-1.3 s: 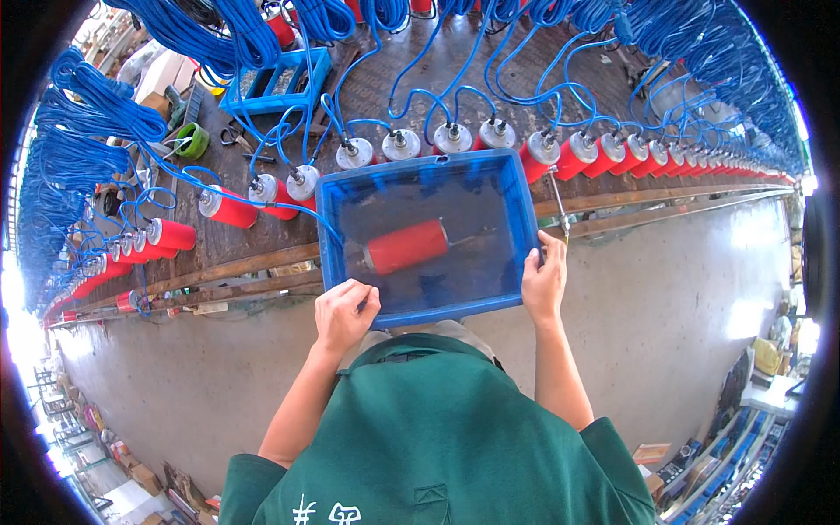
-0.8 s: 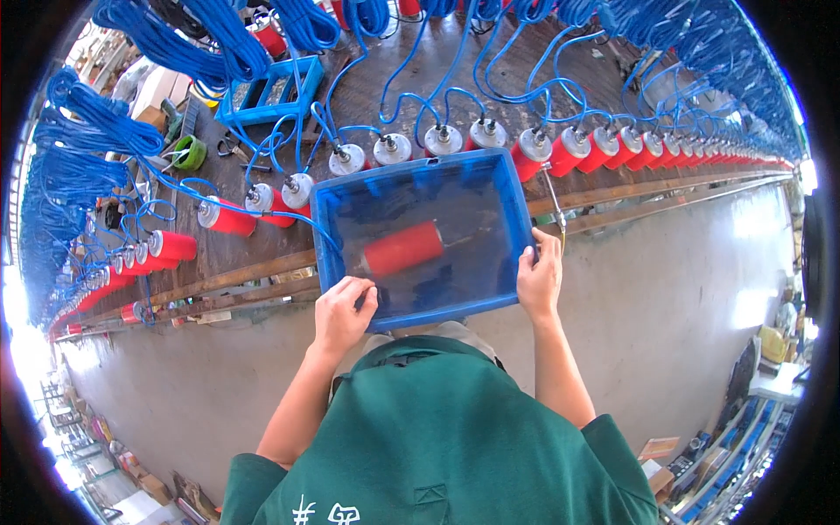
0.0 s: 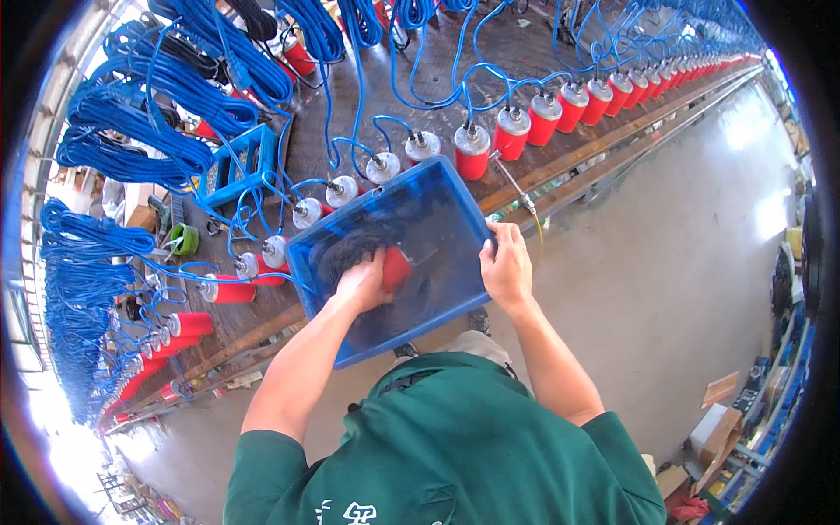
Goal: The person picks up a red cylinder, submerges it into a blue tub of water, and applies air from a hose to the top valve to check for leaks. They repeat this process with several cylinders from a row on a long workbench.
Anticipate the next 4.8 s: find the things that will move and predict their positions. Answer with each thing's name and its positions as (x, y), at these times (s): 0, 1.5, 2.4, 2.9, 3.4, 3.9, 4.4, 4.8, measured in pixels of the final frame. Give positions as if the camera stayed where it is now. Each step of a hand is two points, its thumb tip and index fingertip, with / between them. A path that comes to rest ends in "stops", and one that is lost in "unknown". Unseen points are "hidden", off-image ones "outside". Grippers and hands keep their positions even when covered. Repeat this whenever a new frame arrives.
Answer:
red cylinder with blue cable: (383, 272) (313, 314) stops
left hand: (388, 295)/(380, 246) (323, 330)/(314, 282) (323, 331)/(311, 282) (324, 331)/(314, 283) stops
right hand: (489, 242)/(491, 224) (388, 298)/(394, 284) (386, 302)/(364, 267) (379, 277)/(378, 285) (391, 289)/(386, 280) (370, 305)/(378, 294) (370, 310)/(378, 296) (384, 302)/(376, 282)

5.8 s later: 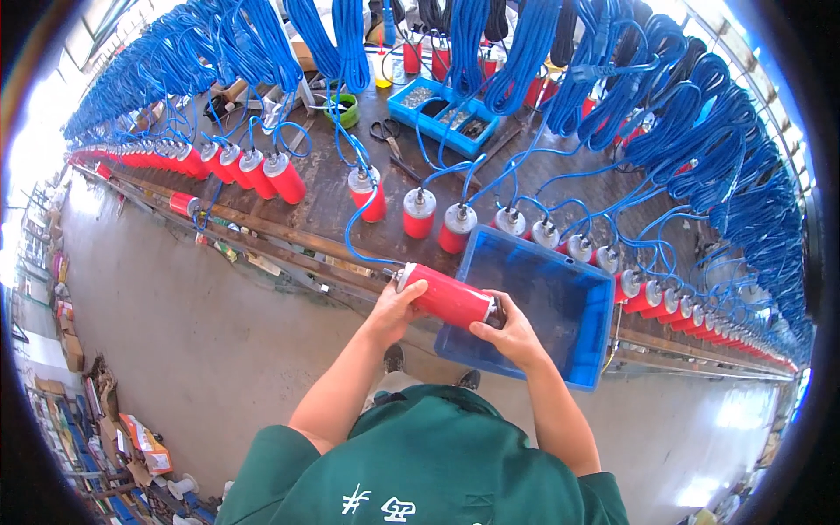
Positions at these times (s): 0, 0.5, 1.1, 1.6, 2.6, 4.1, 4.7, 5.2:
red cylinder with blue cable: (446, 298) (326, 257) (294, 189) (317, 189) stops
red cylinder with blue cable: (367, 194) (367, 194) (367, 194) (367, 194) (375, 196) (436, 296) stops
metal test clamp with valve: (499, 312) (504, 296) (524, 320) (547, 358) (524, 344) (517, 322) (513, 308) (517, 307)
left hand: (426, 281)/(427, 274) (332, 268)/(306, 219) (307, 186)/(286, 159) (328, 182)/(307, 164) (395, 199)/(373, 163) (410, 264)/(424, 271) stops
right hand: (472, 327)/(482, 293) (482, 296)/(485, 289) (504, 316)/(506, 311) (533, 347)/(533, 344) (518, 350)/(522, 346) (523, 332)/(524, 319) (531, 317)/(522, 302) (541, 301)/(530, 325)

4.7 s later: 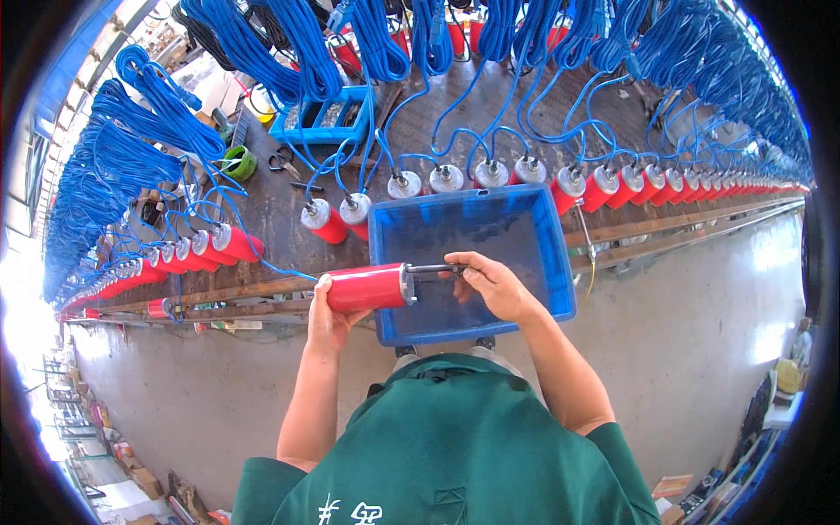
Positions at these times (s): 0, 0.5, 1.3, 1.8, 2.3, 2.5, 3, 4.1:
right hand: (462, 270)/(448, 259) (466, 249)/(471, 277) (474, 251)/(479, 283) (465, 250)/(460, 255) (452, 254)/(448, 260) (452, 281)/(456, 263) (462, 277)/(456, 253) (458, 260)/(455, 259)

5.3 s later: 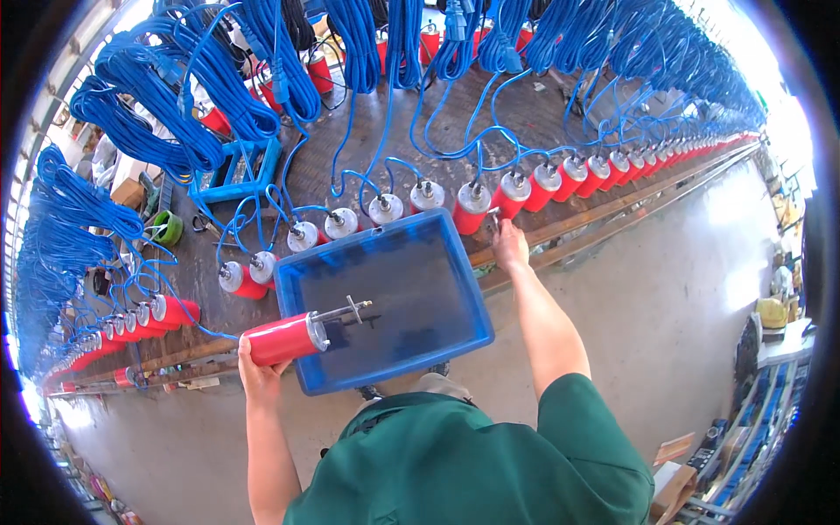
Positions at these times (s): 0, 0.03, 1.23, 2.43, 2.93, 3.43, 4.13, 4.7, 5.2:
red cylinder with blue cable: (283, 340) (283, 341) (282, 340) (331, 315) (357, 309) stops
metal test clamp with valve: (345, 311) (345, 312) (345, 304) (385, 294) (401, 295) (416, 296) stops
air hose with metal nozzle: (499, 227) (499, 225) (393, 326) (521, 241) (496, 235) (499, 238) stops
left hand: (239, 338)/(261, 329) (239, 337)/(262, 328) (244, 338)/(267, 327) (308, 307)/(289, 298) (327, 298)/(331, 303) (333, 336)/(323, 325) (344, 358)/(341, 359) stops
right hand: (495, 229)/(501, 227) (495, 227)/(502, 226) (378, 280)/(371, 289) (516, 241)/(525, 241) (504, 241)/(498, 228) (498, 244)/(500, 228) (484, 292)/(483, 271) stops

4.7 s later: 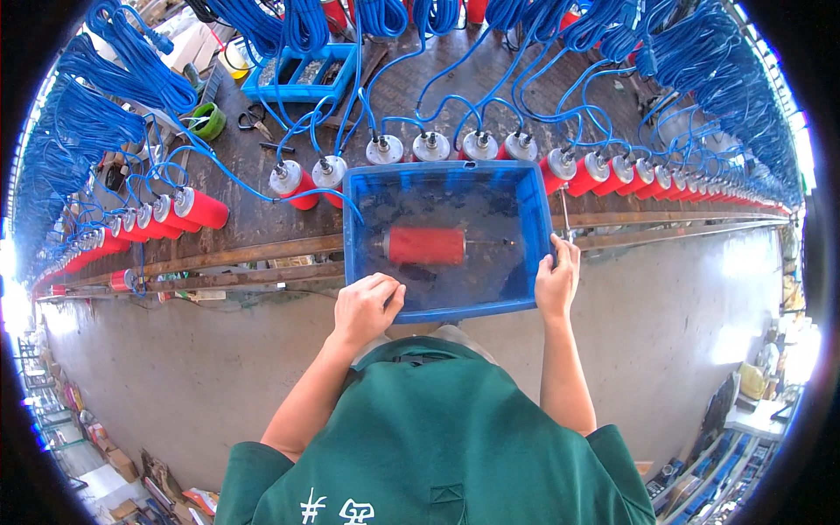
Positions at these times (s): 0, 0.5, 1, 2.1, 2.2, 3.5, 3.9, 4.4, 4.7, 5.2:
red cylinder with blue cable: (425, 245) (425, 245) (425, 245) (425, 245) (425, 245) (418, 238) (407, 232) (380, 249) (350, 260) (352, 261)
metal test clamp with valve: (490, 243) (490, 243) (490, 243) (490, 243) (490, 243) (470, 242) (479, 243) (462, 247) (421, 254) (425, 251)
left hand: (403, 288)/(397, 288) (404, 288)/(398, 289) (403, 288)/(398, 289) (403, 288)/(397, 290) (403, 290)/(398, 289) (399, 258)/(435, 215) (381, 253)/(428, 210) (358, 277)/(405, 222) (343, 284)/(381, 234) (350, 287)/(380, 234)
right hand: (551, 257)/(555, 236) (551, 257)/(555, 236) (551, 258)/(555, 236) (550, 256)/(554, 236) (550, 257)/(553, 236) (531, 252)/(542, 232) (531, 252)/(538, 234) (467, 261)/(476, 243) (441, 262)/(442, 254) (435, 253)/(432, 247)

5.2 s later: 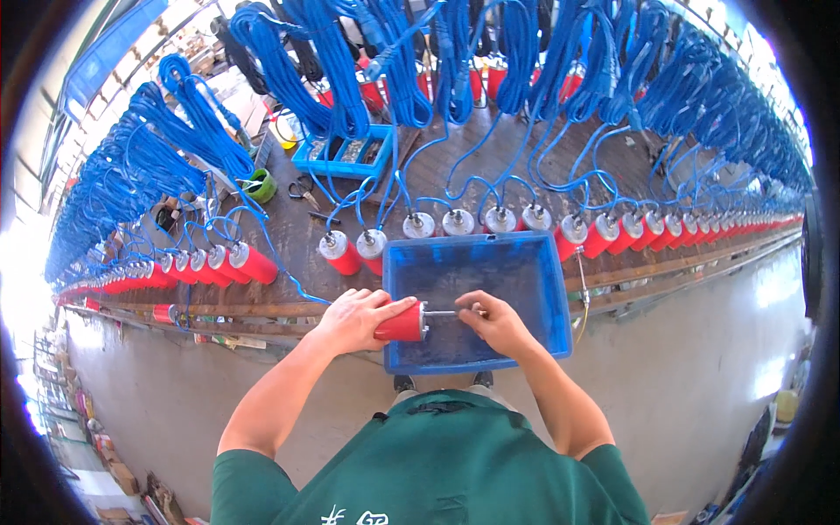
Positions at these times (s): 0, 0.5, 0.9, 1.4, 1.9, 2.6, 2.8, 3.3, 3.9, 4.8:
red cylinder with blue cable: (388, 319) (390, 320) (393, 322) (394, 320) (393, 323) (403, 323) (402, 322) (401, 321) (403, 321) (371, 314)
metal test clamp with valve: (451, 312) (458, 313) (464, 319) (464, 315) (456, 317) (460, 312) (456, 312) (460, 311) (486, 299) (440, 312)
left hand: (386, 343)/(413, 297) (389, 342)/(419, 296) (389, 343)/(423, 301) (391, 343)/(423, 299) (390, 340)/(424, 298) (398, 342)/(432, 297) (398, 342)/(431, 296) (397, 342)/(430, 296) (397, 340)/(430, 295) (349, 305)/(356, 297)
right hand: (460, 314)/(458, 309) (474, 321)/(472, 307) (474, 331)/(487, 328) (477, 311)/(467, 306) (466, 323)/(468, 309) (458, 319)/(471, 313) (454, 319)/(468, 312) (460, 321)/(465, 303) (465, 313)/(482, 313) (415, 334)/(426, 292)

